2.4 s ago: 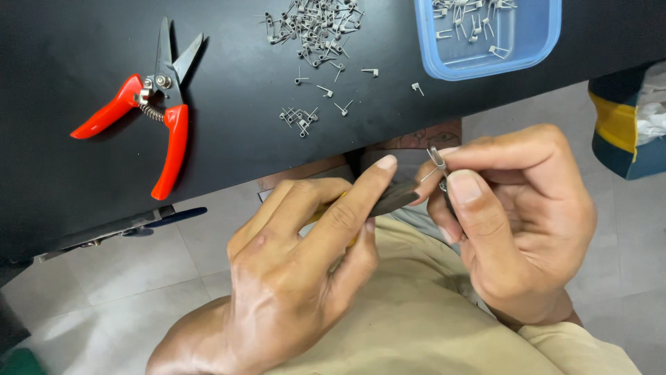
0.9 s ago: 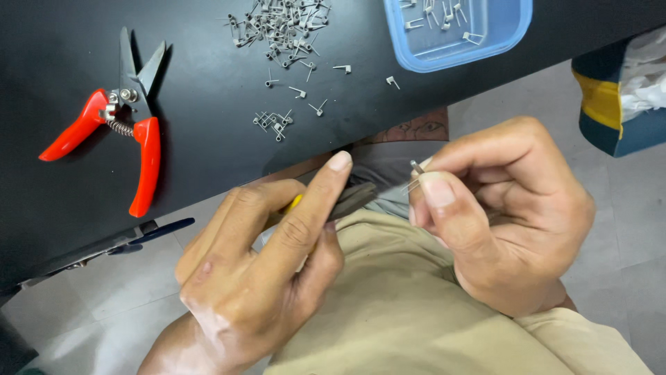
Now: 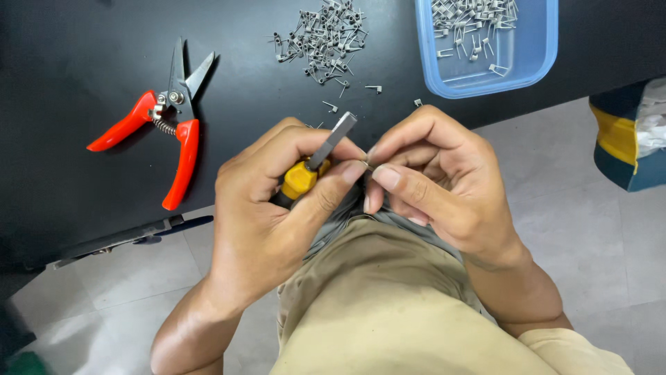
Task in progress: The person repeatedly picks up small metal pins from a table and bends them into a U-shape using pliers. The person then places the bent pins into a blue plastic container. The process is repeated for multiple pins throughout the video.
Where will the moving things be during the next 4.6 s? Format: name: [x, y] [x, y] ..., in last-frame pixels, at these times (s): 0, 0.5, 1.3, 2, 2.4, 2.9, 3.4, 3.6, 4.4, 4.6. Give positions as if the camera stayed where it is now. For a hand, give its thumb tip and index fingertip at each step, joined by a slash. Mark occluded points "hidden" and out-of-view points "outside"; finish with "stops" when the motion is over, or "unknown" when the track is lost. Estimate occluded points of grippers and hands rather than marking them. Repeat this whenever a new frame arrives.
yellow-handled pliers: [312, 167] [359, 192] [363, 225] [382, 219] [380, 219] [375, 217] [400, 116] [406, 118] [377, 166] [375, 172]
black-handled metal rod tool: [370, 173] [456, 188] [450, 216] [449, 209] [455, 209] [458, 181] [510, 135] [495, 136] [447, 172] [449, 166]
small coiled metal pin: [368, 167] [407, 154] [431, 192] [441, 186] [445, 193] [451, 189] hidden hidden hidden hidden
small coiled metal pin: [418, 102] [418, 102] [418, 102] [418, 102] [418, 102] [418, 102] [422, 118] [424, 125] [433, 160] [433, 156]
left hand: [356, 165]/[356, 161] [354, 191]/[372, 147] [371, 218]/[392, 187] [365, 199]/[403, 175] [353, 204]/[397, 181] [340, 200]/[392, 173] [409, 111]/[414, 91] [394, 109]/[412, 108] [436, 167]/[435, 170] [427, 169]/[426, 152]
right hand: [384, 169]/[380, 158] [415, 157]/[426, 149] [452, 190]/[441, 194] [458, 191]/[459, 185] [459, 179]/[445, 198] [474, 180]/[476, 181] [523, 128]/[512, 88] [503, 136]/[484, 114] [454, 178]/[451, 145] [454, 174]/[450, 148]

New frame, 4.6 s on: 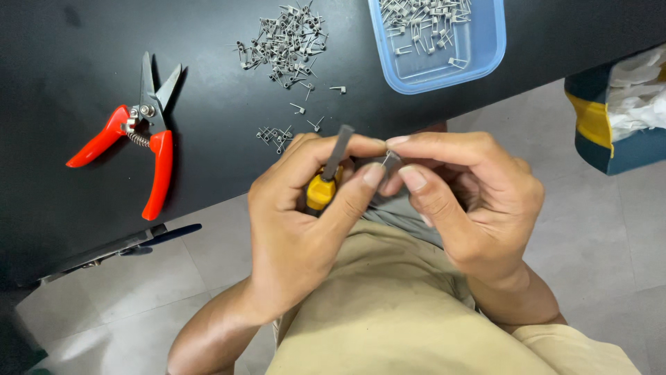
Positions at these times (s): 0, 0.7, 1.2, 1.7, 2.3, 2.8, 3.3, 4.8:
yellow-handled pliers: [328, 175] [353, 210] [361, 216] [343, 226] [344, 226] [366, 219] [370, 232] [359, 227]
black-handled metal rod tool: [401, 165] [453, 197] [456, 203] [440, 251] [435, 204] [437, 207] [442, 222] [453, 213]
small coiled metal pin: [388, 155] [409, 170] [417, 172] [425, 231] [428, 180] [431, 189] [434, 201] [417, 181]
left hand: [376, 169]/[376, 153] [345, 205]/[363, 163] [348, 215]/[366, 175] [344, 208]/[379, 179] [330, 214]/[358, 180] [340, 200]/[379, 172] [358, 216]/[388, 189] [353, 221]/[365, 179]
right hand: [405, 172]/[401, 147] [416, 172]/[435, 164] [427, 174]/[442, 176] [436, 225]/[432, 240] [449, 203]/[445, 185] [447, 209]/[456, 195] [453, 210]/[432, 197] [424, 191]/[441, 177]

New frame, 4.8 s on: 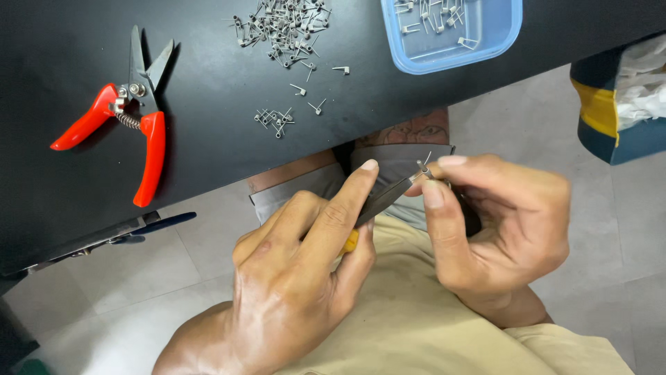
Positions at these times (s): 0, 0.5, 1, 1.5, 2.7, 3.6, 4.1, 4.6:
yellow-handled pliers: [362, 218] [375, 211] [376, 215] [394, 218] [385, 233] [360, 220] [389, 208] [392, 216]
small coiled metal pin: [425, 170] [425, 178] [461, 186] [452, 192] [458, 190] [465, 175] [453, 176] [449, 189]
left hand: [356, 212]/[370, 166] [358, 200]/[389, 164] [339, 195]/[390, 169] [345, 212]/[411, 173] [352, 218]/[400, 184] [340, 206]/[378, 179] [345, 205]/[405, 168] [352, 204]/[406, 177]
right hand: [431, 180]/[449, 166] [436, 193]/[455, 187] [470, 199]/[491, 192] [462, 205]/[481, 198] [463, 195]/[480, 189] [492, 188]/[473, 171] [474, 190]/[469, 180] [467, 192]/[464, 191]

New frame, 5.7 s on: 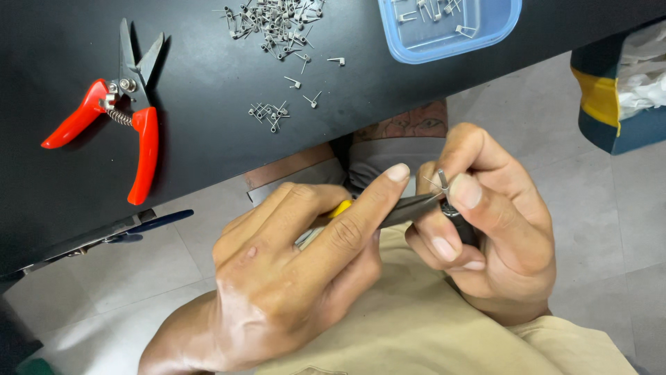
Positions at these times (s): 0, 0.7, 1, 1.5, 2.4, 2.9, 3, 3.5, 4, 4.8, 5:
yellow-handled pliers: [379, 218] [382, 207] [387, 215] [393, 214] [93, 183] [311, 248] [327, 257] [377, 272] [395, 264] [305, 260] [146, 168]
red-handled shears: [123, 98] [123, 98] [123, 98] [123, 98] [128, 142] [360, 255] [373, 259] [418, 243] [446, 226] [331, 221] [154, 116]
black-handled metal rod tool: [450, 208] [446, 191] [450, 180] [457, 189] [489, 178] [504, 171] [505, 173] [510, 170] [499, 172] [481, 176] [458, 134]
small coiled metal pin: [443, 190] [444, 176] [449, 181] [456, 187] [503, 149] [524, 145] [523, 152] [526, 151] hidden hidden hidden
left hand: [354, 196]/[395, 175] [344, 189]/[394, 163] [339, 205]/[397, 169] [338, 212]/[409, 169] [133, 188]/[113, 133] [320, 303]/[368, 215] [342, 316]/[383, 217] [432, 295]/[411, 193] [457, 278]/[435, 180] [357, 266]/[322, 182] [198, 133]/[133, 102]
right hand: [457, 181]/[451, 188] [456, 171]/[458, 174] [459, 183]/[463, 180] [468, 189]/[477, 187] [518, 174]/[521, 167] [533, 156]/[533, 168] [533, 156]/[541, 173] [536, 161]/[530, 171] [536, 178]/[517, 173] [518, 158]/[498, 165] [465, 103]/[479, 39]

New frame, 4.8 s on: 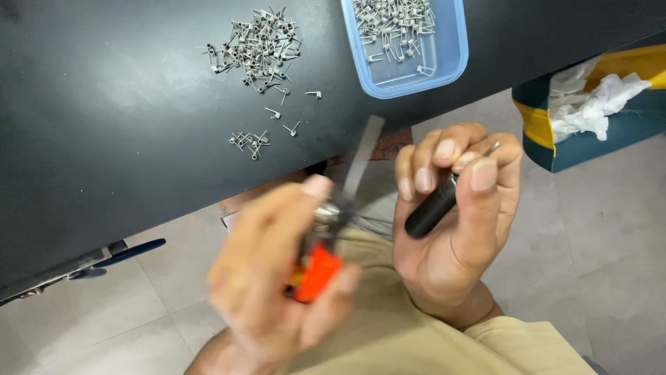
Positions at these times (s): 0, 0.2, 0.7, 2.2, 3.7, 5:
yellow-handled pliers: [298, 271] [125, 190] [220, 156] [306, 202] [321, 215] [218, 165]
red-handled shears: [326, 229] [140, 137] [96, 122] stops
black-handled metal rod tool: [452, 185] [428, 152] [323, 153] [410, 197] [379, 202] [424, 115]
small coiled metal pin: hidden hidden hidden [352, 157] [368, 179] hidden
left hand: [347, 273]/[311, 197] [180, 154]/[115, 124] [206, 163]/[218, 143] [299, 207]/[310, 156] [296, 202]/[326, 170] [222, 160]/[231, 136]
right hand: [481, 169]/[465, 177] [433, 124]/[440, 70] [328, 158]/[309, 132] [366, 163]/[373, 154] [387, 186]/[387, 179] [427, 99]/[433, 51]

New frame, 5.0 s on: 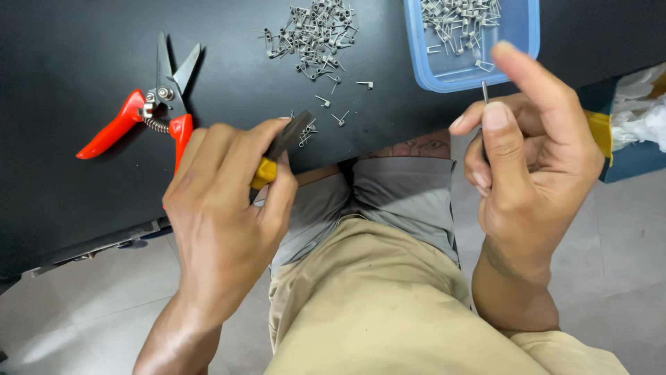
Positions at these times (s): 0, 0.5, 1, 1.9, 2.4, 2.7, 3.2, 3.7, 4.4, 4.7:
yellow-handled pliers: [272, 156] [276, 138] [293, 153] [346, 195] [347, 212] [349, 217] [365, 205] [370, 214] [365, 208] [332, 200]
black-handled metal rod tool: [487, 120] [350, 150] [366, 168] [440, 186] [410, 176] [428, 207] [425, 198] [433, 207] [429, 163] [437, 152]
small coiled metal pin: hidden hidden hidden [394, 158] [404, 169] [411, 182] [417, 179] [423, 180] [426, 169] [431, 164]
left hand: [275, 152]/[286, 129] [267, 135]/[276, 125] [297, 131]/[307, 128] [343, 199]/[358, 151] [353, 211]/[366, 167] [355, 212]/[371, 175] [343, 194]/[376, 162] [349, 198]/[386, 168] [334, 194]/[372, 160] [317, 189]/[338, 151]
right hand: [495, 104]/[504, 53] [358, 148]/[331, 126] [359, 149]/[334, 130] [406, 166]/[416, 147] [420, 171]/[420, 163] [431, 182]/[423, 179] [439, 188]/[434, 179] [441, 185]/[443, 179] [436, 169]/[448, 164] [452, 154]/[457, 160]

